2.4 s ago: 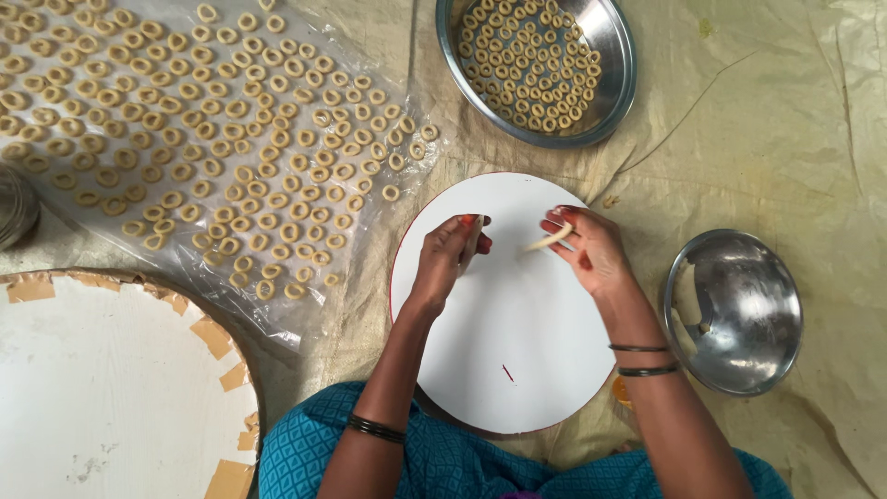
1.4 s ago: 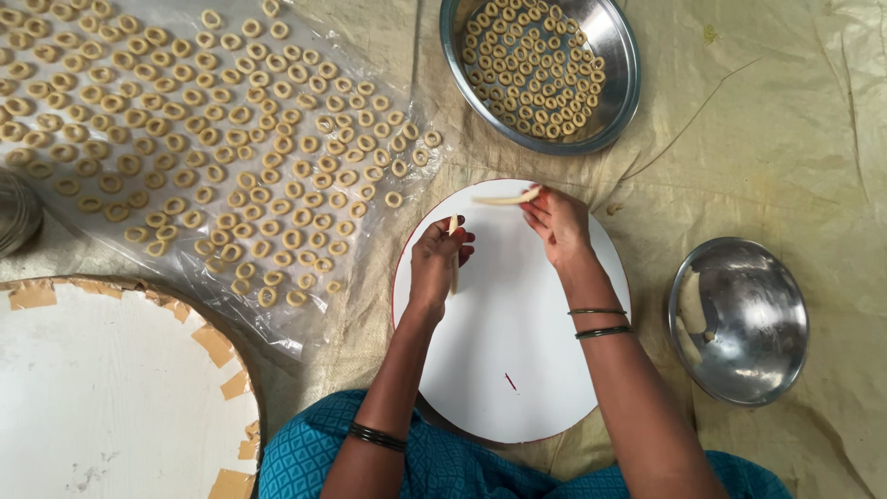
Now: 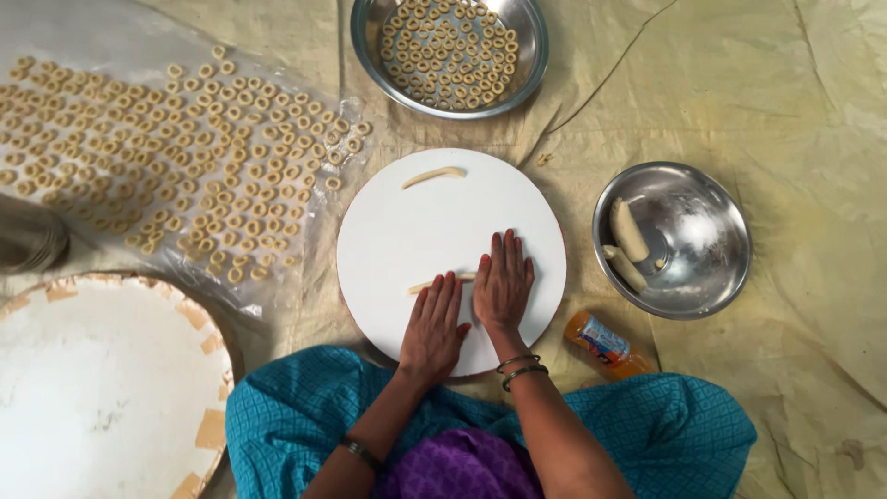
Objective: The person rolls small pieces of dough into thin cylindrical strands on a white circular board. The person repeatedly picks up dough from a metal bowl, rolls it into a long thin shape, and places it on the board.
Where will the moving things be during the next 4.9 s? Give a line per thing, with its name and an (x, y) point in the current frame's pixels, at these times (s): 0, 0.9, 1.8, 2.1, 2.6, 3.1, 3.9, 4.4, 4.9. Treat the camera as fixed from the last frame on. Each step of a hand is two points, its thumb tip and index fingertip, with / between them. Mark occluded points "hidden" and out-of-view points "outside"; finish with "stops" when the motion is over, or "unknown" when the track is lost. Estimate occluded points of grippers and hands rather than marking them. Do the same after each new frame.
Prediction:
long thin dough strand: (449, 280) (450, 263) (451, 267) (442, 238) (447, 257) (426, 260) (428, 273) (430, 242) (435, 251)
left hand: (468, 325)/(455, 280) (455, 285)/(423, 241) (456, 300)/(427, 251) (442, 234)/(410, 190) (455, 286)/(431, 234) (478, 260)/(447, 215) (493, 300)/(462, 251) (499, 229)/(467, 181) (506, 262)/(482, 213)
right hand: (486, 257)/(499, 234) (479, 248)/(496, 229) (479, 247)/(493, 231) (477, 248)/(493, 231) (479, 246)/(494, 229) (540, 255)/(525, 239) (559, 248)/(532, 242) stops

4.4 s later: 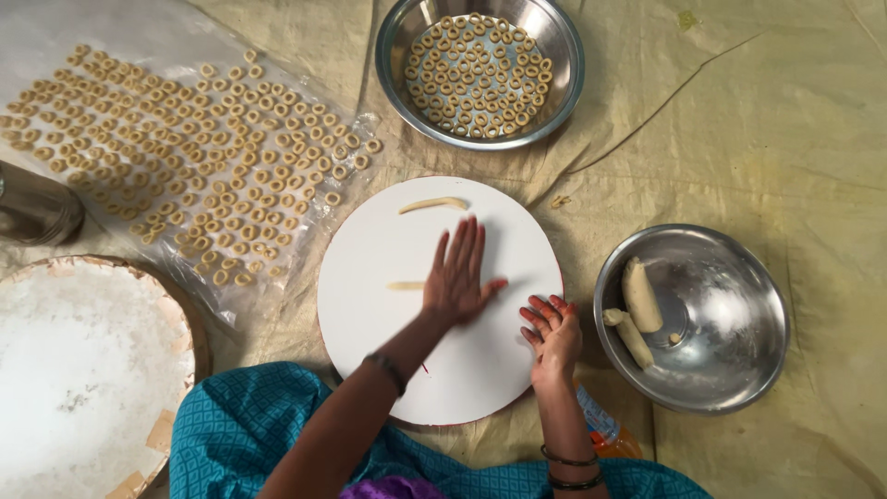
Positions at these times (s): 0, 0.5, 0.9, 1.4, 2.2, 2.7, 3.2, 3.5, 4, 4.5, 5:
long thin dough strand: (430, 286) (435, 295) (443, 284) (445, 282) (450, 305) (450, 288) (453, 284) (456, 274) (456, 304) (456, 285) (459, 295)
left hand: (506, 280)/(477, 225) (511, 317)/(491, 260) (525, 281)/(503, 227) (531, 286)/(512, 232) (496, 330)/(481, 271) (503, 286)/(474, 231) (498, 273)/(478, 221) (496, 246)/(466, 198) (493, 320)/(476, 263) (481, 277)/(459, 226) (472, 306)/(459, 254)

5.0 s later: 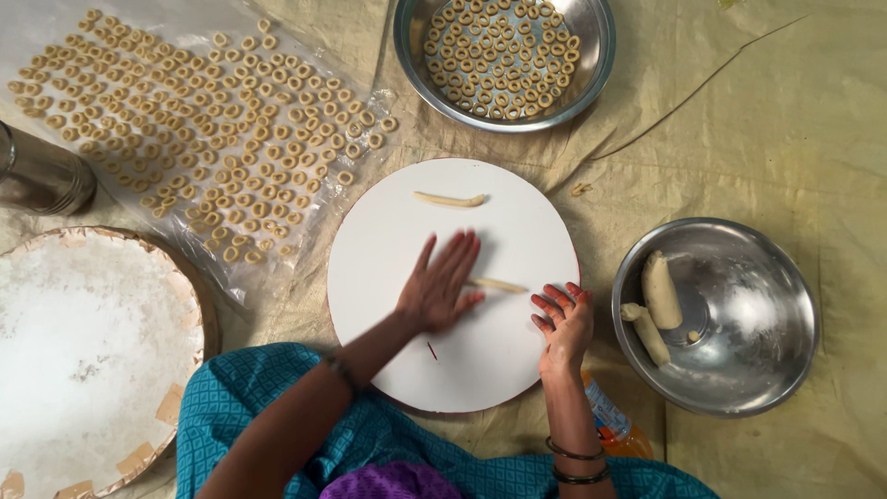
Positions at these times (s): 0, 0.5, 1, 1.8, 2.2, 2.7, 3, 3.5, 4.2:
short curved dough strand: (450, 201) (450, 201) (471, 183) (461, 186) stops
long thin dough strand: (473, 281) (470, 271) (468, 274) (464, 318) (468, 251) (463, 313) (468, 276) (469, 301) (465, 263)
left hand: (485, 295)/(474, 240) (486, 282)/(474, 215) (462, 188)/(461, 180) (470, 350)/(442, 284) (474, 201)/(433, 155) (480, 353)/(465, 290) (501, 262)/(472, 209) (498, 327)/(479, 263) (514, 245)/(491, 189)

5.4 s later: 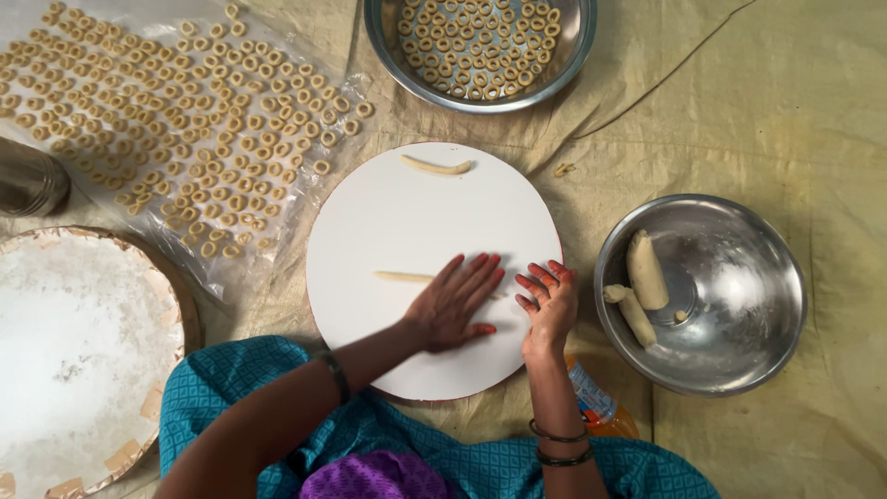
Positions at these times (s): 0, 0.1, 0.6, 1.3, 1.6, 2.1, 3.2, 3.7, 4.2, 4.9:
long thin dough strand: (439, 281) (436, 286) (442, 244) (443, 262) (445, 266) (435, 263) stops
left hand: (496, 330)/(500, 268) (497, 343)/(498, 281) (516, 211)/(502, 161) (525, 268)/(510, 212) (453, 261)/(415, 211) (294, 383)/(254, 342) outside/(573, 430) (515, 354)/(463, 300) (422, 361)/(374, 298) (412, 334)/(373, 282)
right hand: (574, 272)/(550, 263) (573, 273)/(549, 262) (576, 274)/(552, 263) (586, 275)/(560, 264) (549, 274)/(550, 266) (533, 290)/(516, 298) (648, 404)/(550, 324) (584, 348)/(508, 306) (456, 333)/(488, 289) (443, 308)/(493, 293)

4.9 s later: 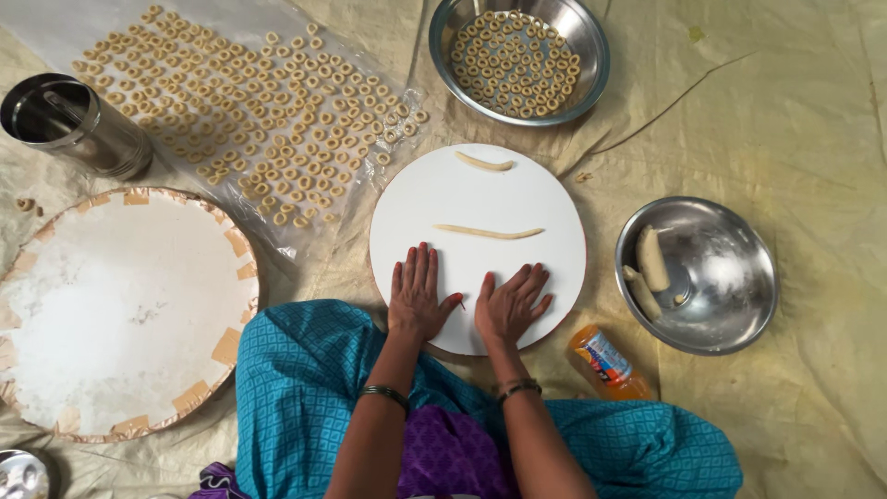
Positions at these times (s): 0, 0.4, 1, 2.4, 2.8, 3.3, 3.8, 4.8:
long thin dough strand: (488, 233) (488, 233) (489, 208) (489, 213) (483, 227) (483, 199) (479, 226) (480, 222)
left hand: (462, 292)/(429, 248) (451, 280)/(431, 243) (483, 225)/(466, 186) (480, 230)/(460, 188) (465, 264)/(446, 217) (472, 206)/(441, 169) (453, 251)/(411, 225) (460, 250)/(412, 232)
right hand: (487, 274)/(530, 262) (497, 258)/(539, 249) (500, 260)/(536, 250) (504, 260)/(538, 251) (503, 260)/(537, 251) (504, 261)/(536, 252) (506, 257)/(534, 251) (473, 220)/(486, 188)

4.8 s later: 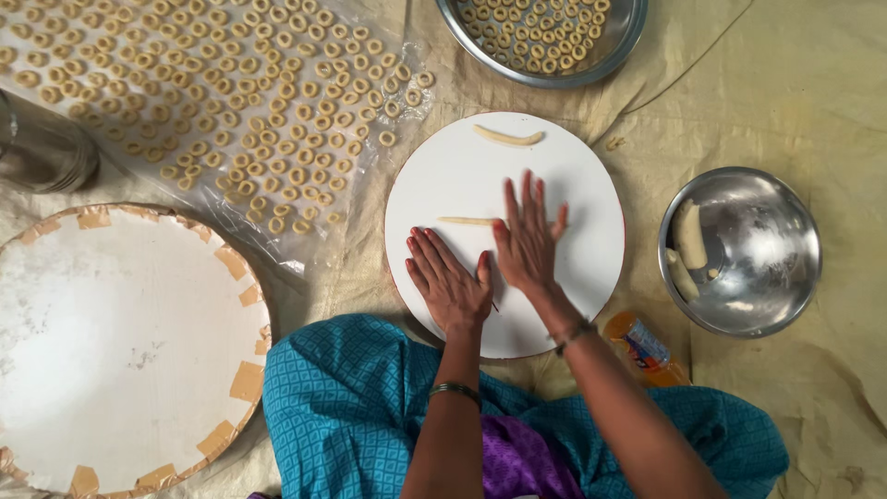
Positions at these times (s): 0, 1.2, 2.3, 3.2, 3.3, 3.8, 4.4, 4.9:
long thin dough strand: (504, 223) (509, 199) (512, 232) (529, 214) stops
left hand: (483, 255)/(425, 234) (479, 251)/(425, 231) (481, 250)/(427, 230) (490, 253)/(436, 230) (492, 257)/(440, 229) (410, 385)/(386, 331) outside/(445, 493) outside
right hand: (496, 220)/(509, 180) (476, 151)/(490, 112) (525, 223)/(537, 183) (525, 330)/(560, 293) (524, 331)/(560, 291) (546, 464)/(560, 426) outside outside

